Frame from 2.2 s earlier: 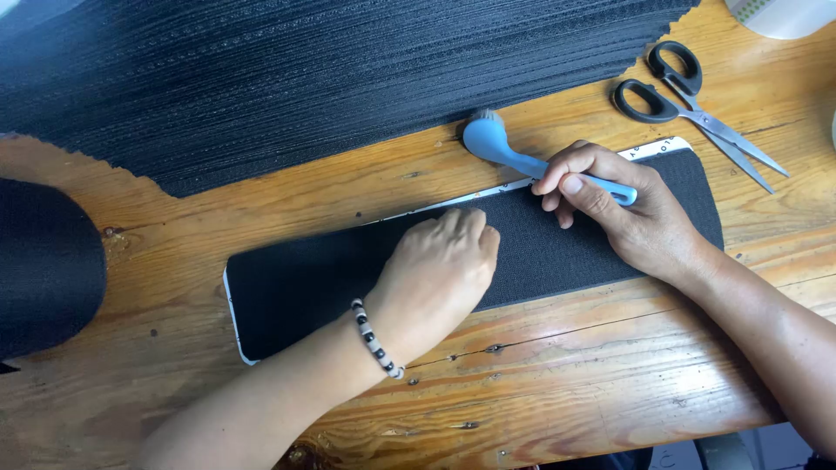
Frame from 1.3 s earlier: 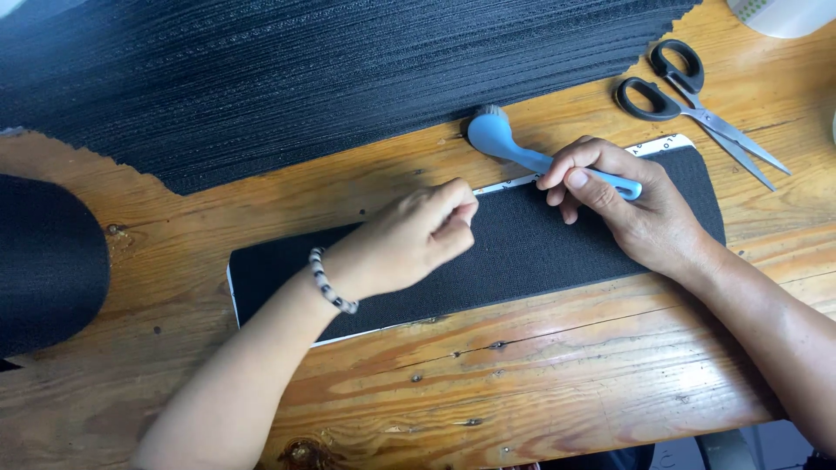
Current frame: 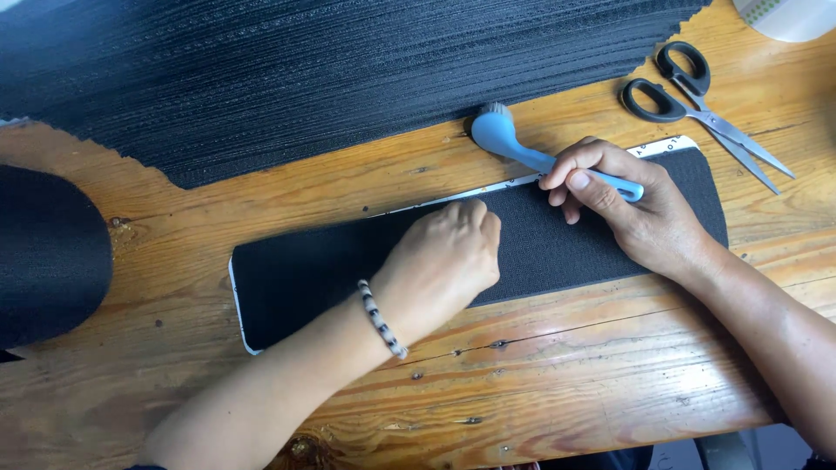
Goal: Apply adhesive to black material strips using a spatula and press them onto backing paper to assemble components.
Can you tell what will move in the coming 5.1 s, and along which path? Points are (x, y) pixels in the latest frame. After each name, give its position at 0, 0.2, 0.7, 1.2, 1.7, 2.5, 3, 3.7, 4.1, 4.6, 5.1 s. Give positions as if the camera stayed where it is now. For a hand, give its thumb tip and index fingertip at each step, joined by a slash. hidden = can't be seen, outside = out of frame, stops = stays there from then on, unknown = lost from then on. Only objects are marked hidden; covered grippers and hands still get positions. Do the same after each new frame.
blue plastic brush: (536, 159) (535, 159) (534, 158) (535, 160) (549, 160) (560, 240) (548, 179) (534, 238) (521, 201) (500, 195) (519, 199)
black strip with white backing: (507, 245) (507, 245) (507, 245) (507, 245) (507, 245) (444, 240) (451, 240) (454, 236) (460, 248) stops
left hand: (479, 235)/(480, 241) (480, 246)/(472, 245) (487, 397)/(506, 407) outside/(432, 466) (383, 316)/(365, 223) (381, 320)/(359, 226) (383, 321)/(361, 226) (390, 319)/(370, 225) (398, 317)/(378, 228) (362, 319)/(353, 232) (360, 318)/(352, 232)
right hand: (571, 178)/(547, 187) (569, 176)/(547, 185) (568, 175)/(546, 184) (570, 176)/(547, 186) (601, 167)/(564, 175) (603, 208)/(591, 244) (602, 175)/(575, 197) (584, 216)/(568, 241) (582, 196)/(559, 211) (541, 174)/(533, 198) (563, 178)/(555, 200)

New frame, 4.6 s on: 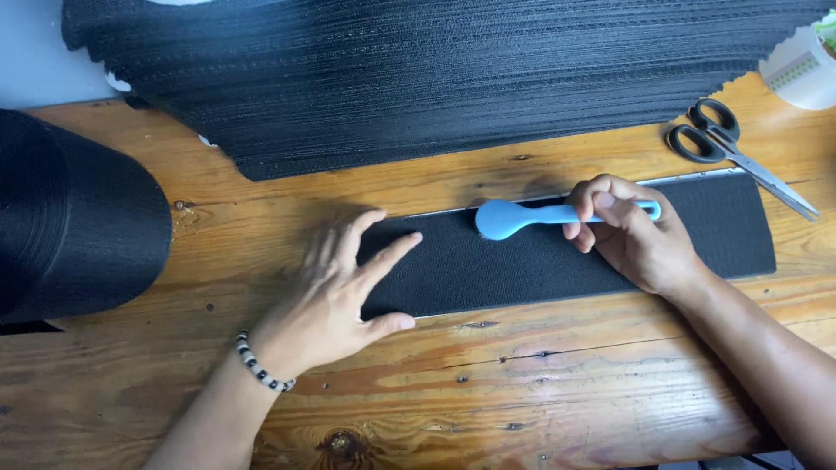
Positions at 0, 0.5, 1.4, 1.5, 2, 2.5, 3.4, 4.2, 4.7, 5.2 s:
blue plastic brush: (554, 214) (572, 219) (550, 244) (540, 283) (532, 249) (530, 224) (532, 220) (489, 212) stops
black strip with white backing: (542, 253) (544, 253) (550, 262) (544, 256) (564, 260) (567, 262) (565, 264) (551, 261) stops
left hand: (411, 319)/(415, 235) (409, 318)/(413, 235) (420, 318)/(421, 234) (424, 320)/(423, 232) (445, 328)/(426, 222) (452, 329)/(431, 222) (392, 333)/(380, 222) (399, 333)/(377, 225) (378, 343)/(367, 227) (370, 343)/(370, 229)
right hand: (596, 198)/(585, 219) (617, 203)/(606, 223) (596, 233)/(578, 247) (568, 265)/(564, 292) (586, 240)/(559, 253) (574, 221)/(554, 239) (577, 213)/(561, 230) (526, 199)/(511, 217) stops

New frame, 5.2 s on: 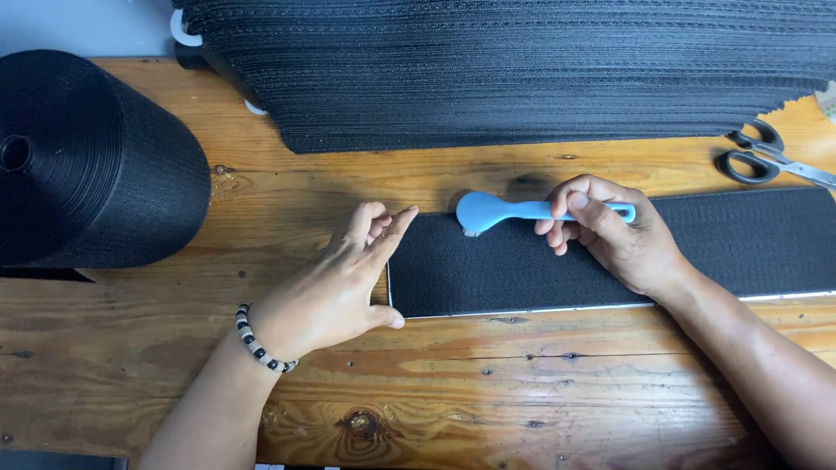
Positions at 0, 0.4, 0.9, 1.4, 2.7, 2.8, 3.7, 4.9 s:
blue plastic brush: (532, 210) (532, 210) (532, 212) (507, 267) (501, 247) (493, 296) (461, 283) (505, 238)
black strip with white backing: (594, 265) (593, 266) (595, 265) (610, 250) (614, 250) (612, 248) (614, 256) (595, 273)
left hand: (396, 327)/(410, 213) (402, 319)/(412, 220) (405, 320)/(413, 217) (407, 320)/(412, 218) (409, 320)/(412, 218) (410, 321)/(413, 218) (411, 331)/(406, 192) (413, 318)/(428, 216)
right hand: (572, 199)/(555, 218) (575, 201)/(554, 219) (575, 201)/(554, 219) (541, 258)/(525, 272) (540, 240)/(520, 260) (518, 283)/(512, 309) (483, 272)/(477, 296) (529, 214)/(519, 241)

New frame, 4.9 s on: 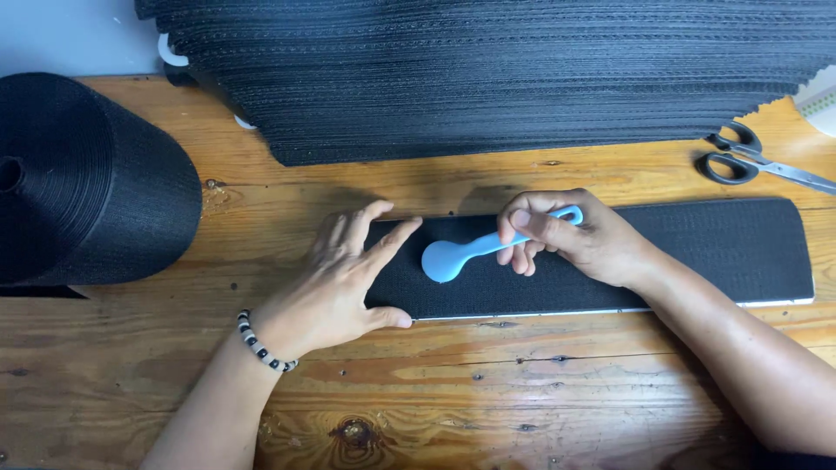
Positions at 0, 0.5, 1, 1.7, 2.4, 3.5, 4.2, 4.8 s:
blue plastic brush: (491, 243) (496, 259) (524, 220) (554, 250) (568, 286) (590, 282) (649, 198) (606, 271)
black strip with white backing: (581, 274) (570, 272) (558, 274) (537, 280) (513, 275) (468, 274) (430, 279) (419, 274)
left hand: (406, 324)/(417, 223) (394, 326)/(403, 223) (383, 330)/(398, 228) (438, 333)/(436, 228) (412, 334)/(420, 229) (408, 333)/(414, 228) (372, 343)/(376, 238) (418, 334)/(426, 232)
right hand: (514, 218)/(505, 246) (516, 232)/(509, 259) (575, 212)/(538, 228) (593, 232)/(573, 256) (599, 266)/(589, 290) (617, 256)/(609, 285) (703, 173)/(680, 199) (633, 241)/(631, 271)

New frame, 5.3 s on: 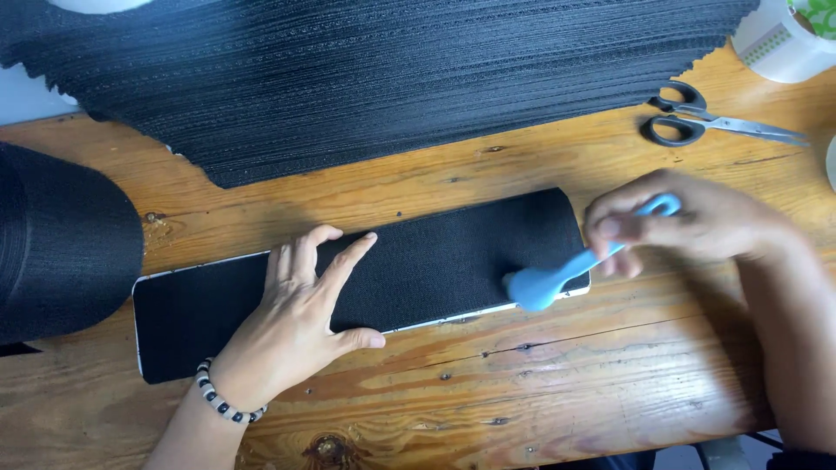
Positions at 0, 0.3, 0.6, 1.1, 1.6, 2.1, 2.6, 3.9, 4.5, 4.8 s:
blue plastic brush: (583, 261) (642, 193) (680, 188) (662, 155) (664, 138) (714, 121) (709, 199) (709, 199) (709, 199) (759, 173)
black strip with white backing: (371, 281) (371, 281) (370, 281) (371, 280) (371, 281) (372, 278) (390, 262) (388, 254) (382, 251) (377, 253)
left hand: (383, 342)/(370, 238) (384, 342)/(371, 237) (383, 342)/(371, 237) (384, 342)/(372, 238) (383, 343)/(371, 238) (390, 336)/(377, 236) (402, 317)/(389, 226) (302, 323)/(289, 303) (386, 312)/(377, 226) (382, 309)/(374, 229)
right hand: (603, 232)/(609, 264) (696, 151)/(665, 185) (703, 146)/(700, 180) (709, 105)/(687, 142) (719, 86)/(698, 131) (786, 59)/(740, 119) (565, 253)/(559, 147) (631, 251)/(604, 243) (609, 265)/(594, 246) (808, 240)/(742, 160)

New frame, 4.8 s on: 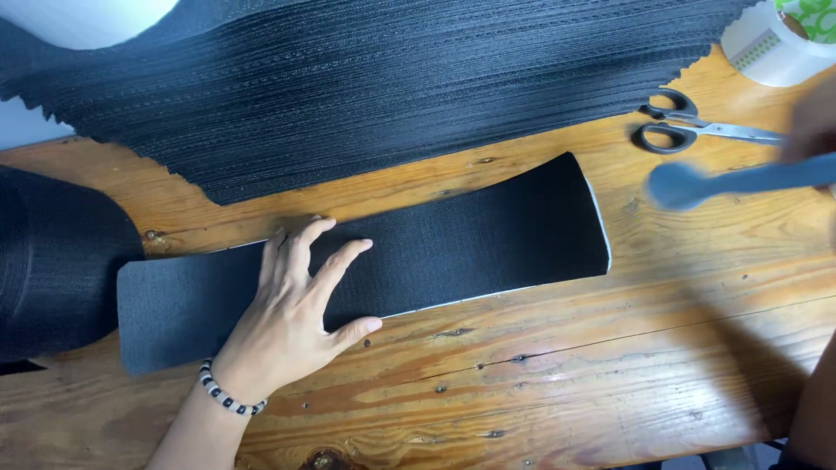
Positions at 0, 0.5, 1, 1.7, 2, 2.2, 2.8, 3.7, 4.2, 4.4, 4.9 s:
blue plastic brush: (751, 179) (594, 203) (620, 213) (604, 169) (629, 227) (649, 149) (641, 218) (627, 225) (609, 224) (604, 175) (632, 191)
black strip with white backing: (371, 266) (366, 275) (367, 273) (355, 277) (355, 277) (353, 279) (353, 277) (353, 278) (353, 276) (354, 276) (367, 278)
left hand: (377, 321)/(368, 243) (373, 327)/(371, 250) (481, 323)/(493, 254) (452, 312)/(470, 258) (452, 312)/(469, 259) (452, 313)/(471, 260) (448, 311)/(471, 257) (450, 311)/(473, 258) (450, 311)/(473, 258) (450, 311)/(474, 258) (454, 311)/(466, 260)
right hand: (806, 244)/(737, 164) (623, 132)/(597, 179) (618, 148)/(588, 208) (644, 130)/(597, 176) (619, 162)/(611, 219) (682, 89)/(647, 142) (628, 144)/(622, 201) (613, 154)/(606, 206) (602, 190)/(586, 222) (607, 159)/(585, 178) (628, 152)/(615, 186)

